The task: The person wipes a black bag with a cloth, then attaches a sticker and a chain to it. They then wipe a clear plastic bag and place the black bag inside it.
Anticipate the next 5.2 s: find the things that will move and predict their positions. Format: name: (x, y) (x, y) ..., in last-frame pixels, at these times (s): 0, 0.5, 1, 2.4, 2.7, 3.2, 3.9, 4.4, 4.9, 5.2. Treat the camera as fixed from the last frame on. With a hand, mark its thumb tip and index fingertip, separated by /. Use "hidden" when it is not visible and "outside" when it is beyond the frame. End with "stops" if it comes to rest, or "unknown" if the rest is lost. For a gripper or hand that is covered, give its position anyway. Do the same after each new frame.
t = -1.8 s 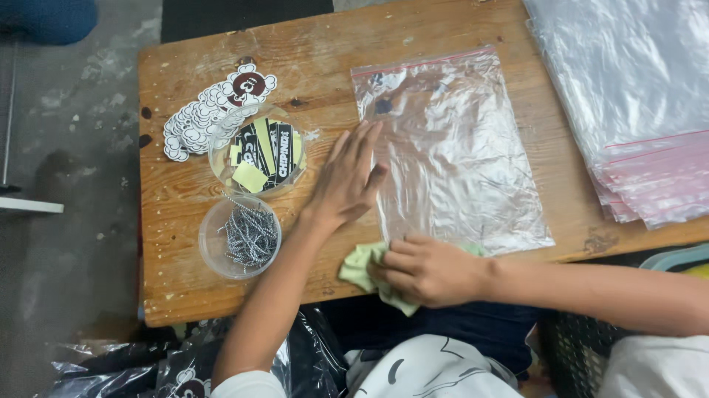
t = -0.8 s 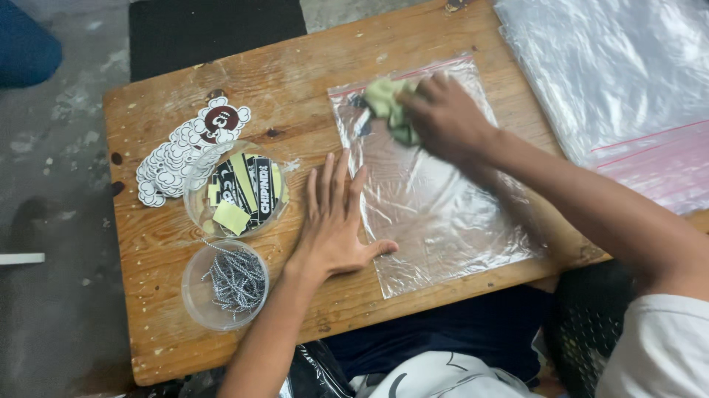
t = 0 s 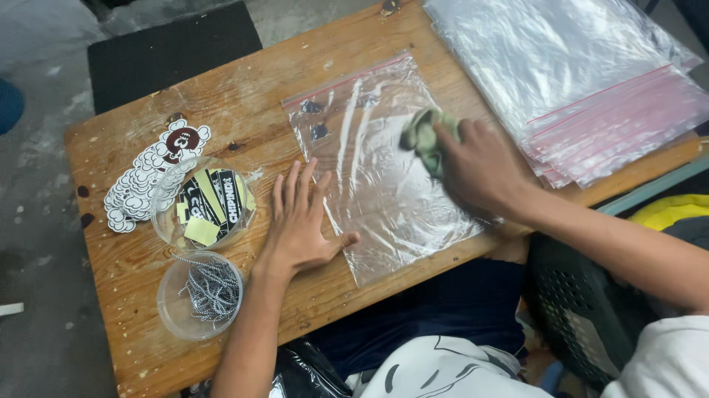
green cloth: (429, 137) (466, 151) (347, 194) (403, 103) (425, 263) (563, 41) (560, 62) stops
clear plastic zip bag: (382, 168) (382, 168) (382, 168) (382, 168) (382, 168) (399, 169) (362, 131) (370, 142) (361, 142) (364, 138)
left hand: (367, 244)/(328, 175) (360, 223)/(330, 177) (340, 211)/(329, 174) (336, 223)/(332, 184) (338, 222)/(337, 184) (362, 217)/(362, 216) (220, 141)/(184, 127) (362, 236)/(362, 226) (370, 228)/(362, 226) (350, 243)/(352, 220)
right hand: (448, 167)/(431, 133) (500, 192)/(489, 158) (351, 214)/(338, 181) (435, 138)/(420, 104) (475, 269)/(439, 246) (583, 53)/outside (425, 138)/(427, 139) (427, 147)/(433, 102) (408, 220)/(407, 205) (415, 198)/(417, 197)

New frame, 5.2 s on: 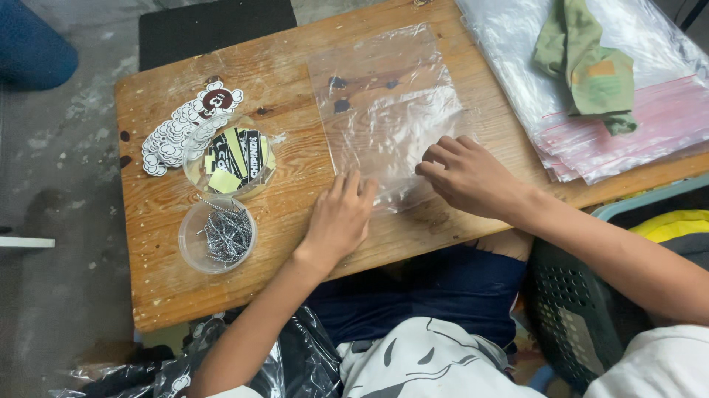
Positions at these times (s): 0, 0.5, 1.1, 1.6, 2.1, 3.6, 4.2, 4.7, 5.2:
clear plastic zip bag: (388, 116) (390, 133) (390, 133) (390, 133) (390, 133) (375, 124) (381, 120) (376, 116) (367, 97)
black bag with tag: (681, 254) (681, 254) (681, 254) outside outside (502, 238) (473, 245) (456, 202) (410, 190)
left hand: (363, 213)/(367, 190) (394, 244)/(380, 203) (668, 286)/(681, 269) outside/(682, 244) (636, 193)/(618, 164) (387, 225)/(377, 209) (387, 192)/(380, 204) (406, 181)/(396, 191) (403, 161)/(396, 165)
right hand: (429, 176)/(431, 175) (481, 211)/(488, 180) outside outside outside (508, 235)/(494, 189) (512, 274)/(477, 229) (491, 242)/(482, 188) (439, 164)/(461, 141)

